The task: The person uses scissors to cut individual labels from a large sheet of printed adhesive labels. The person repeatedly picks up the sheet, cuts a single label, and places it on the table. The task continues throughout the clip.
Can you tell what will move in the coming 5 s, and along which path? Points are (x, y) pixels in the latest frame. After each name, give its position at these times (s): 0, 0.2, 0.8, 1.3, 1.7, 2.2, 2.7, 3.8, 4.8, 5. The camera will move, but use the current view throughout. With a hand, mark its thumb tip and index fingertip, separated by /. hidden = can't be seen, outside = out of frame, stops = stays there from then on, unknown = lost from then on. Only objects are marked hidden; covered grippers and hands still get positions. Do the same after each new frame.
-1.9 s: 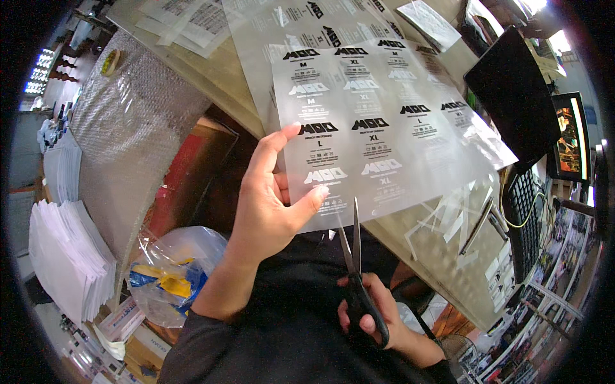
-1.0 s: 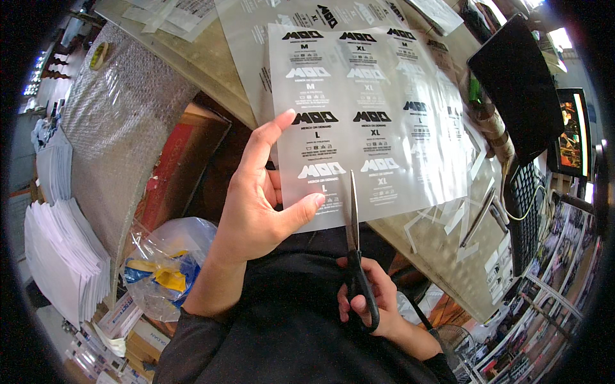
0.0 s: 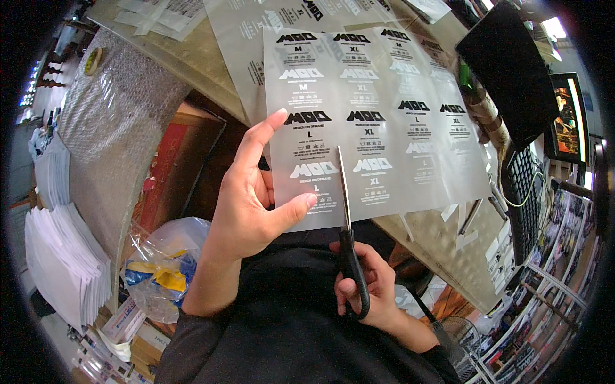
black-handled scissors: (348, 236) (345, 232) (347, 218) (351, 210) (350, 207) (352, 190) (357, 178) (368, 165) (368, 155) (363, 151)
translucent printed label sheet: (370, 125) (372, 126) (370, 125) (374, 128) (373, 128) (375, 125) (377, 122) (403, 113) (407, 114) (411, 114)
left hand: (313, 197)/(283, 117) (312, 198)/(282, 117) (311, 205)/(282, 120) (315, 208)/(284, 122) (315, 209)/(285, 123) unknown
right hand: (334, 283)/(334, 245) (333, 280)/(334, 242) (333, 266)/(338, 230) (346, 256)/(339, 224) (335, 256)/(338, 219) (337, 239)/(339, 202) (341, 229)/(346, 189) (372, 232)/(356, 176) (350, 220)/(354, 164) (343, 211)/(352, 161)

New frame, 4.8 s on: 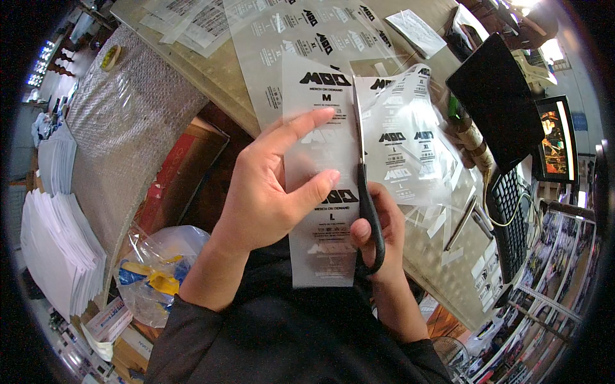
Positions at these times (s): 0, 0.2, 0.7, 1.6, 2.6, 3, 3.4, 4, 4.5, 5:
black-handled scissors: (362, 175) (359, 171) (372, 216) (500, 243) (531, 208) (514, 196) (478, 242) (460, 253) (464, 247) (464, 244)
translucent printed label sheet: (396, 142) (399, 142) (399, 142) (391, 145) outside stops
narrow strip of printed labels: (322, 173) (318, 173) (275, 156) (428, 230) (493, 179) (474, 190) (488, 164) (482, 174) (474, 170) (472, 165)
left hand: (331, 174)/(329, 117) (330, 174)/(327, 120) (272, 165)/(277, 105) (343, 134)/(327, 101) (452, 291)/(479, 212) (470, 250)/(493, 217) (480, 212)/(490, 179) (483, 229)/(494, 184) (476, 226)/(483, 177) (478, 225)/(484, 176)
right hand: (345, 226)/(350, 182) (340, 220)/(349, 180) (369, 271)/(361, 227) (478, 250)/(493, 238) (510, 216)/(519, 191) (493, 215)/(500, 188) (453, 286)/(458, 233) (440, 312)/(443, 235) (439, 307)/(449, 232) (433, 306)/(449, 232)

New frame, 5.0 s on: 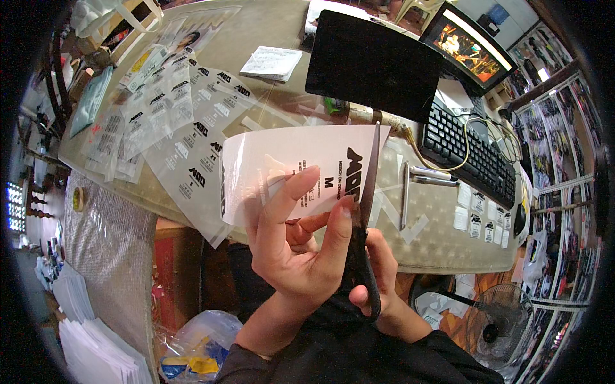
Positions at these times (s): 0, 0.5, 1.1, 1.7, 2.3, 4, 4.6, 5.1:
black-handled scissors: (360, 228) (359, 228) (360, 225) (347, 223) (359, 268) (323, 276) (323, 270) (325, 270)
narrow strip of printed labels: (288, 170) (289, 169) (291, 164) (286, 181) (278, 188) (276, 193) (280, 195) (280, 197)
left hand: (343, 210)/(307, 170) (344, 205)/(303, 165) (345, 201)/(310, 161) (339, 205)/(326, 183) (295, 238)/(291, 218) (300, 249)/(285, 226) (302, 252)/(286, 229) (304, 255)/(287, 228)
right hand: (347, 300)/(348, 224) (339, 298)/(348, 223) (331, 291)/(346, 222) (337, 250)/(334, 232) (361, 298)/(349, 276) (316, 310)/(316, 284) stops

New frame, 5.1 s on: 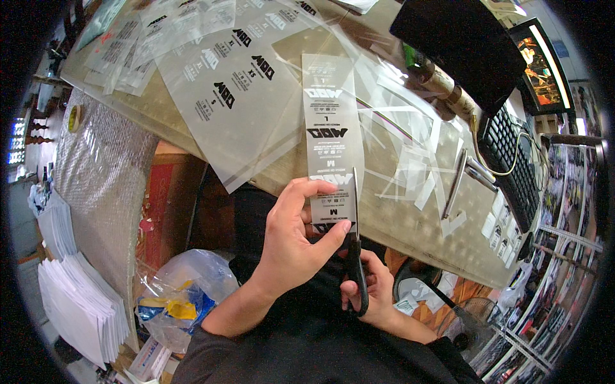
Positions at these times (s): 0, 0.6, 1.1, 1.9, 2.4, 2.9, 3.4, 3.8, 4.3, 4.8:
black-handled scissors: (356, 243) (363, 252) (367, 253) (375, 242) (377, 235) (380, 227) (389, 212) (388, 197) (413, 170) (407, 170)
narrow strip of printed labels: (332, 144) (330, 179) (336, 183) (349, 198) (352, 205) (354, 205) (358, 206) (353, 199) (367, 144) (369, 117)
left hand: (344, 224)/(332, 185) (340, 200)/(327, 142) (345, 212)/(334, 151) (355, 228)/(351, 173) (356, 238)/(353, 182) (359, 241)/(357, 185) (364, 246)/(368, 192) (355, 235)/(362, 185) (321, 210)/(337, 191) (320, 176)/(317, 150)
right hand: (337, 286)/(343, 253) (344, 305)/(350, 260) (347, 303)/(353, 259) (358, 290)/(362, 246) (362, 285)/(361, 242) (364, 278)/(365, 235) (369, 261)/(373, 221) (375, 236)/(375, 203) (398, 197)/(395, 171) (382, 203)/(392, 173)

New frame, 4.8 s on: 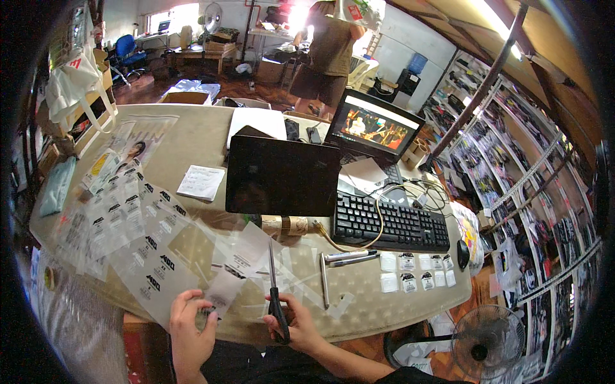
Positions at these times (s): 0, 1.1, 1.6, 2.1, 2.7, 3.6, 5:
black-handled scissors: (274, 293) (279, 290) (282, 289) (300, 283) (309, 290) (326, 295) (312, 287)
narrow strip of printed labels: (234, 273) (260, 279) (265, 279) (250, 295) (236, 296) stops
black plastic mailer bag with white label: hidden hidden hidden (209, 128) (207, 130) (188, 118) (165, 141)
left hand: (213, 317)/(206, 304) (255, 269)/(249, 256) (259, 273)/(251, 255) (252, 272)/(244, 255) (174, 135)/(165, 145) (159, 130)/(156, 119) (129, 151)/(123, 144)
right hand: (264, 319)/(267, 299) (269, 316)/(271, 295) (274, 311)/(275, 293) (292, 300)/(292, 290) (300, 311)/(307, 292) (311, 319)/(319, 297) (302, 310)/(308, 290)

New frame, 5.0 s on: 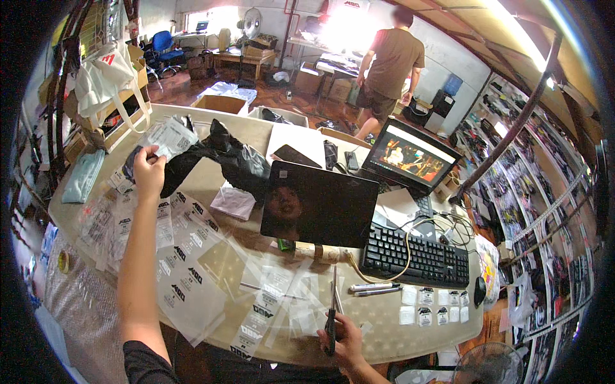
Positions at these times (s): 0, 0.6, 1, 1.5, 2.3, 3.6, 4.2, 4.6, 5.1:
black-handled scissors: (332, 313) (329, 310) (336, 308) (345, 309) (351, 297) (265, 376) (256, 363) stops
narrow strip of printed labels: (261, 314) (261, 314) (261, 314) (260, 312) (273, 309) (239, 315) (246, 329) stops
black plastic mailer bag with white label: (200, 152) (197, 168) (195, 177) (195, 177) (195, 177) (195, 177) hidden hidden hidden
left hand: (162, 158)/(156, 149) (178, 195)/(170, 189) (184, 213)/(181, 208) (260, 325)/(246, 303) (259, 323)/(262, 300) (218, 330)/(210, 323) (229, 344)/(219, 337) stops
right hand: (319, 333)/(328, 315) (315, 332)/(325, 313) (321, 328)/(330, 311) (329, 327)/(338, 310) (347, 329)/(336, 298) outside/(265, 382) outside/(256, 369) stops

